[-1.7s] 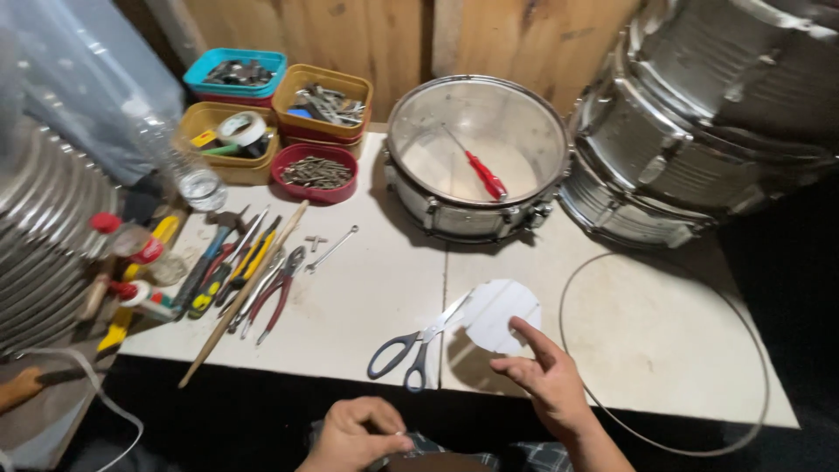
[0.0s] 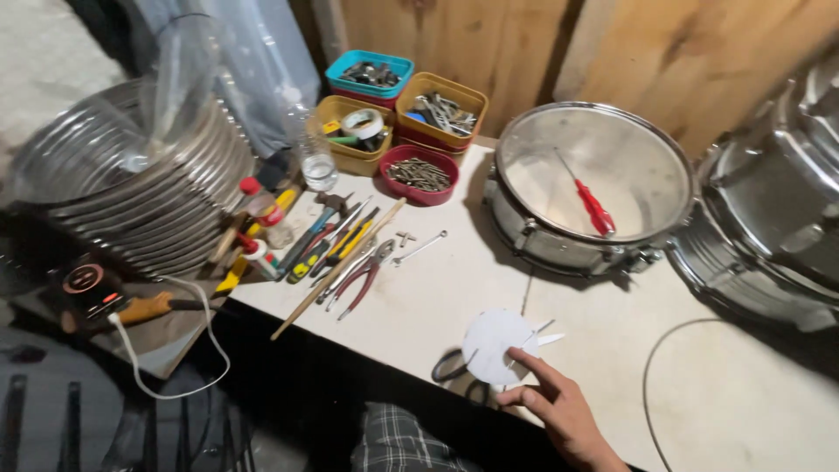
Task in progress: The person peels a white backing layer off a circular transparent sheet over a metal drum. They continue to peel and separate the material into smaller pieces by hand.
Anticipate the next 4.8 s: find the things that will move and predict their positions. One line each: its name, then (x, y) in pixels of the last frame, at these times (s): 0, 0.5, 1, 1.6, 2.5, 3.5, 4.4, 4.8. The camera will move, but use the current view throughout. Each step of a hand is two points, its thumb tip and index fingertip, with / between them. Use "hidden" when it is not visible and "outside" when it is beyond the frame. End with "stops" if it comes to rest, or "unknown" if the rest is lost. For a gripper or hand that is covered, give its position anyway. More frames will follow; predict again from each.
round transparent sheet with white backing: (499, 346) (626, 390) (642, 398) (720, 435) (712, 329) (620, 293) (613, 295) (631, 321)
metal snare drum with clear head: (590, 190) (590, 190) (590, 190) (582, 217) (564, 291) stops
scissors with dark blue handles: (461, 371) (487, 311) (405, 268) stops
red-handled screwdriver: (587, 199) (587, 199) (587, 199) (587, 199) (565, 317) (401, 235) (414, 261) (414, 261)
left hand: (351, 459)/(345, 460) (479, 344)/(485, 316) (480, 268)/(505, 228) (568, 324)/(572, 277) (603, 377)/(569, 348) (388, 270)/(387, 265) (591, 298)/(589, 263) (624, 295)/(627, 295)
right hand: (520, 388)/(510, 352) (644, 442)/(637, 403) (656, 448)/(651, 411) outside/(732, 452) (737, 392)/(725, 347) (636, 311)/(639, 298) (633, 313)/(637, 297) (632, 337)/(637, 309)

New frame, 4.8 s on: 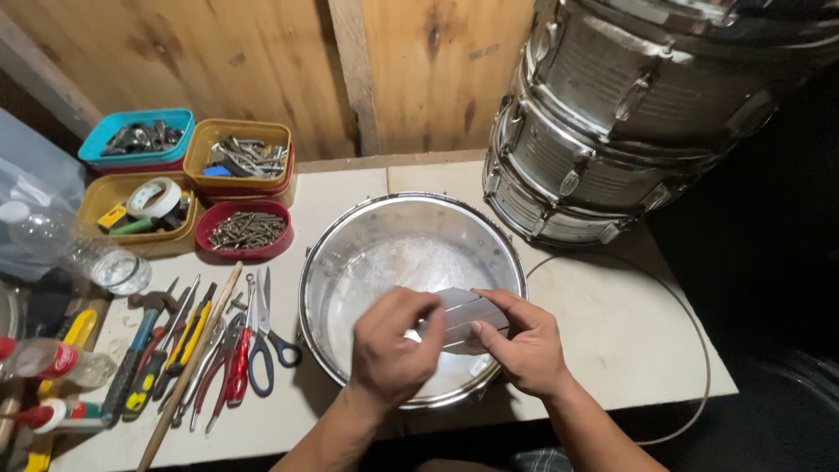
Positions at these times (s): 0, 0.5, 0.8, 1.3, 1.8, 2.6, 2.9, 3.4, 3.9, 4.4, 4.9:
round transparent sheet with white backing: (461, 319) (463, 340) (455, 341) (482, 312) (468, 322) (471, 344) (468, 343) (462, 345) stops
left hand: (438, 307)/(440, 306) (450, 323)/(449, 320) (438, 323)/(445, 318) (477, 431)/(485, 420) (457, 352)/(461, 345) (464, 330)/(465, 332) (459, 329)/(463, 333) (454, 330)/(457, 334) stops
right hand: (474, 326)/(471, 296) (474, 348)/(466, 320) (475, 346)/(460, 324) (501, 308)/(502, 284) (489, 329)/(490, 297) (471, 353)/(466, 323) (467, 354)/(460, 327) (461, 352)/(452, 329) (462, 354)/(451, 332) stops

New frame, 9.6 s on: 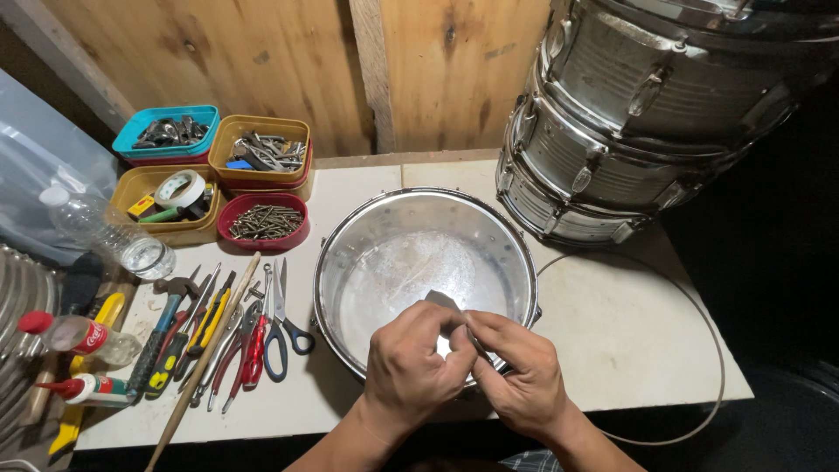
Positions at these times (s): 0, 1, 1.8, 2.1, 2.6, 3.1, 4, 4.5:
round transparent sheet with white backing: (467, 328) (458, 324) (470, 337) (466, 339) (502, 293) (465, 285) (431, 289) (442, 296)
left hand: (453, 328)/(458, 329) (450, 334)/(447, 337) (443, 337)/(442, 335) (415, 332)/(412, 338) (351, 319)/(351, 329) (488, 358)/(502, 343) (406, 293)/(384, 268) (419, 308)/(405, 288)
right hand: (465, 349)/(463, 321) (470, 349)/(457, 322) (475, 349)/(470, 320) (492, 328)/(490, 308) (528, 293)/(532, 285) (502, 287)/(495, 286) (487, 285)/(460, 304) (474, 313)/(472, 296)

